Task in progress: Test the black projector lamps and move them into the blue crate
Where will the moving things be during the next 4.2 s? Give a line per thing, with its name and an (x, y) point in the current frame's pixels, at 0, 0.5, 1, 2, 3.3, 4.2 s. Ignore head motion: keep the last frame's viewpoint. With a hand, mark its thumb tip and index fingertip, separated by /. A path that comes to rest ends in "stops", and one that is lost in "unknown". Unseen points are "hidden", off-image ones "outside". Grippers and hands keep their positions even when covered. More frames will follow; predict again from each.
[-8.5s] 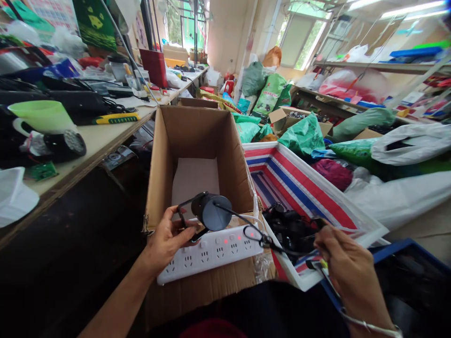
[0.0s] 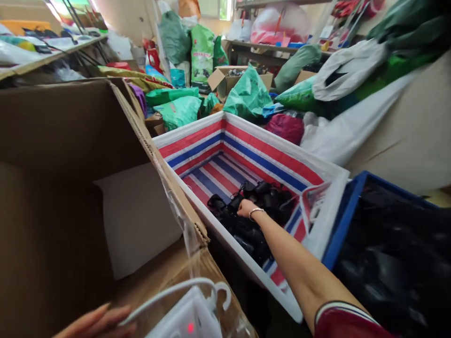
black projector lamp with bracket and cord: hidden hidden (261, 245) (316, 288) outside outside

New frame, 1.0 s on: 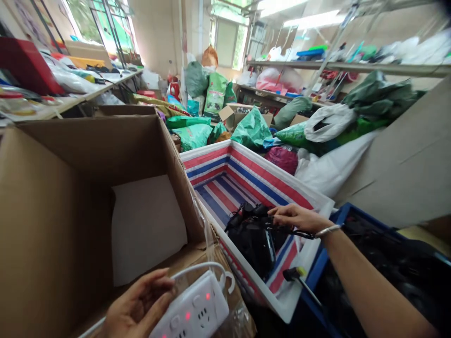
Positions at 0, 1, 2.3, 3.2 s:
black projector lamp with bracket and cord: (259, 246) (289, 246) (226, 311) (135, 272)
left hand: (168, 291)/(166, 275) (258, 231)/(267, 242) unknown
right hand: (272, 218)/(276, 226) (395, 222)/(367, 243) outside/(221, 333) (206, 334)/(208, 313)

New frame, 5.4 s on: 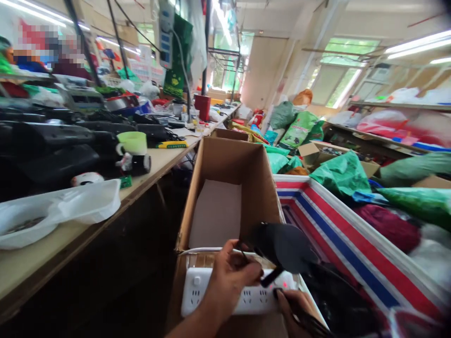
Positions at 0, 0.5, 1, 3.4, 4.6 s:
black projector lamp with bracket and cord: (283, 247) (257, 235) outside hidden outside
right hand: (277, 291)/(280, 296) (293, 286)/(296, 302) unknown

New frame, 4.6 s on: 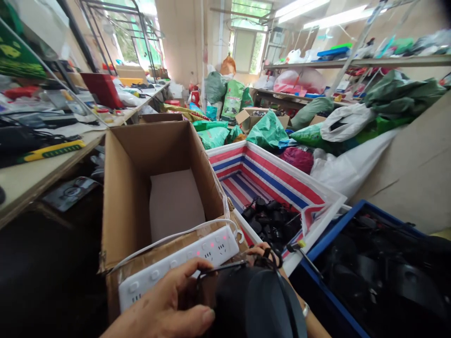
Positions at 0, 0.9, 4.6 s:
black projector lamp with bracket and cord: (255, 305) (176, 206) (203, 226)
left hand: (216, 316)/(220, 276) (154, 231)/(143, 230) (179, 258)/(191, 243)
right hand: (251, 256)/(250, 253) (224, 246)/(228, 250) (232, 238)/(238, 217)

